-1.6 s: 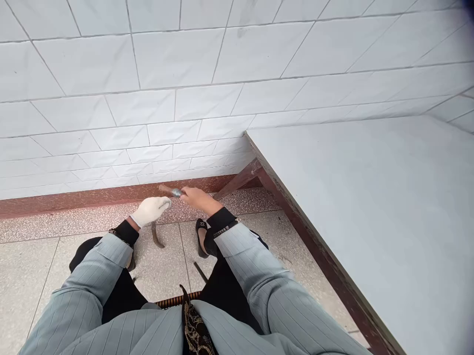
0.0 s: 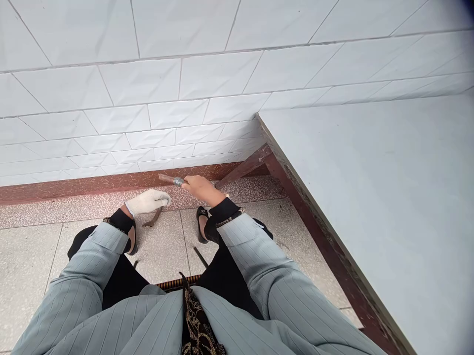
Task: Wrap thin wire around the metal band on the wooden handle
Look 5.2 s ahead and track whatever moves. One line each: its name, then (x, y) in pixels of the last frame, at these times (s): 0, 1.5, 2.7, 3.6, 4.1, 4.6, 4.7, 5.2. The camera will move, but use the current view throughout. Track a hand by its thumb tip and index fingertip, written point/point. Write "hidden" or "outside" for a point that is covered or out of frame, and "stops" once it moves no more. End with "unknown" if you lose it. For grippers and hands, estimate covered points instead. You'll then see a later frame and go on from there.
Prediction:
wooden handle with metal band: (181, 182) (177, 220) (179, 179) (177, 210) (186, 172) (180, 203) (177, 216) (192, 169)
left hand: (168, 202)/(168, 208) (164, 198)/(165, 202) (163, 194)/(166, 197) (165, 201)/(167, 205) (167, 201)/(166, 206) (167, 206)/(166, 210) (166, 206)/(166, 209) (165, 199)/(166, 203)
right hand: (183, 185)/(186, 187) (182, 222)/(176, 224) (177, 183)/(183, 188) (178, 216)/(182, 216) (182, 174)/(186, 180) (179, 209)/(183, 206) (177, 223)/(182, 221) (184, 163)/(191, 174)

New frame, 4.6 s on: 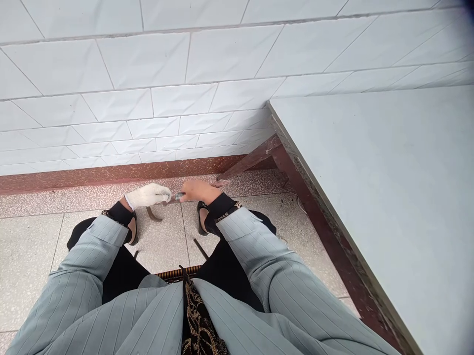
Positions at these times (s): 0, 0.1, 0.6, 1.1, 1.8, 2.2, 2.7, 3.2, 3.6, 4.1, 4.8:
wooden handle with metal band: (181, 195) (179, 208) (196, 159) (183, 197) (195, 162) (180, 205) (191, 161) (186, 188) (183, 191) (190, 165) (187, 177)
curved brown stick: (153, 215) (152, 215) (158, 214) (163, 211) (154, 208) (152, 207) (155, 208) stops
left hand: (169, 199)/(168, 202) (168, 198)/(168, 202) (167, 191)/(168, 195) (165, 190)/(165, 195) (167, 191)/(168, 196) (164, 189)/(165, 193) (164, 189)/(166, 193) (165, 190)/(165, 194) (165, 187)/(167, 189) (172, 195)/(172, 199) (170, 191)/(172, 194)
right hand: (180, 202)/(185, 198) (179, 215)/(184, 213) (188, 153)/(194, 165) (183, 202)/(190, 203) (189, 163)/(196, 170) (180, 210)/(188, 209) (185, 157)/(191, 167) (186, 194)/(194, 195) (182, 199)/(187, 199) (186, 168)/(192, 174) (182, 182)/(184, 186)

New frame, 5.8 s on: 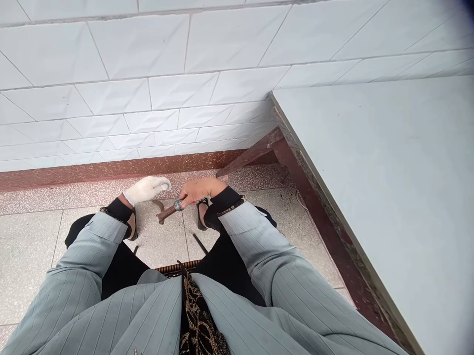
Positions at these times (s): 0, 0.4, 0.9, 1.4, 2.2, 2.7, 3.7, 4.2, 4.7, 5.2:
wooden handle with metal band: (181, 203) (197, 152) (186, 184) (191, 169) (182, 201) (194, 154) (188, 162) (189, 159) (178, 204) (201, 156)
right hand: (182, 209)/(189, 208) (192, 147)/(194, 159) (186, 190)/(194, 191) (184, 173)/(187, 178) (181, 206)/(188, 206) (189, 150)/(195, 161) (183, 164)/(189, 170) (185, 163)/(191, 170) (180, 210)/(187, 209) (195, 149)/(203, 162)

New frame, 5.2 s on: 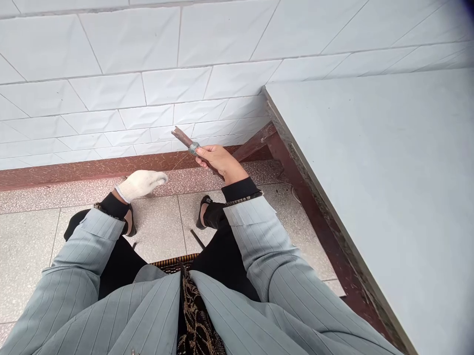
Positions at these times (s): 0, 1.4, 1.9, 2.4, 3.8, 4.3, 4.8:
wooden handle with metal band: (196, 151) (186, 165) (185, 177) (192, 156) (185, 183) (195, 153) (186, 167)
curved brown stick: hidden (163, 199) (157, 196) (158, 204) hidden (156, 209) (158, 209)
left hand: (164, 180)/(166, 181) (171, 185)/(172, 187) (168, 179)/(171, 182) (170, 182)/(172, 186) (172, 186)/(173, 191) (169, 180)/(171, 185) (170, 183)/(171, 187)
right hand: (190, 145)/(198, 158) (185, 170)/(191, 172) (181, 184)/(185, 186) (190, 159)/(195, 166) (185, 189)/(191, 188) (190, 149)/(192, 159) (185, 171)/(192, 174)

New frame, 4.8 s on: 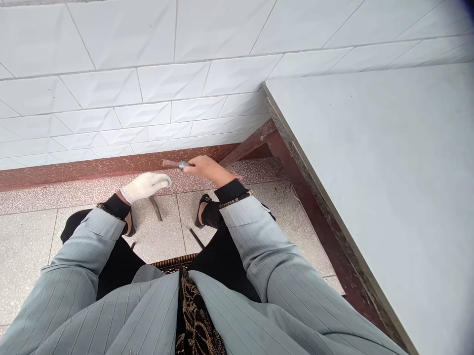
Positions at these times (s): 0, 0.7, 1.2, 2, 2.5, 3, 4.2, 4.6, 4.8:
wooden handle with metal band: (185, 166) (195, 148) (186, 172) (191, 151) (178, 195) (199, 147) (182, 168) (189, 155) (186, 171)
curved brown stick: (156, 208) (156, 203) (161, 204) (160, 203) (160, 205) hidden (156, 199) (153, 197) (151, 196)
right hand: (184, 170)/(190, 173) (189, 141)/(193, 154) (186, 177)/(191, 176) (184, 145)/(186, 157) (179, 201)/(186, 200) (196, 138)/(197, 151) (177, 174)/(183, 177) (186, 158)/(192, 165) (185, 176)/(192, 179)

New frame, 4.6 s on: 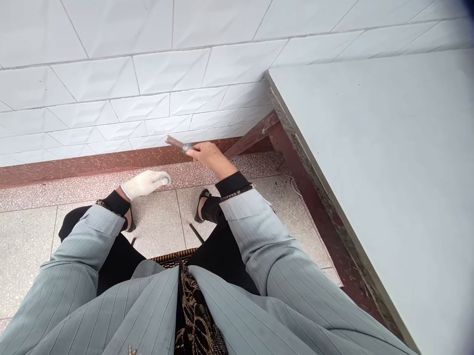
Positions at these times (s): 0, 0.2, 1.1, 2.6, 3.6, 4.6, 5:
wooden handle with metal band: (189, 150) (185, 167) (198, 138) (184, 166) (185, 154) (187, 150) (176, 175)
curved brown stick: (152, 193) (150, 192) (150, 195) (156, 203) (144, 199) (145, 197) (145, 196)
right hand: (186, 153)/(192, 159) (185, 171)/(192, 174) (190, 133)/(195, 147) (183, 172)/(191, 175) (183, 157)/(190, 163) (181, 149)/(187, 157) (179, 180)/(180, 182)

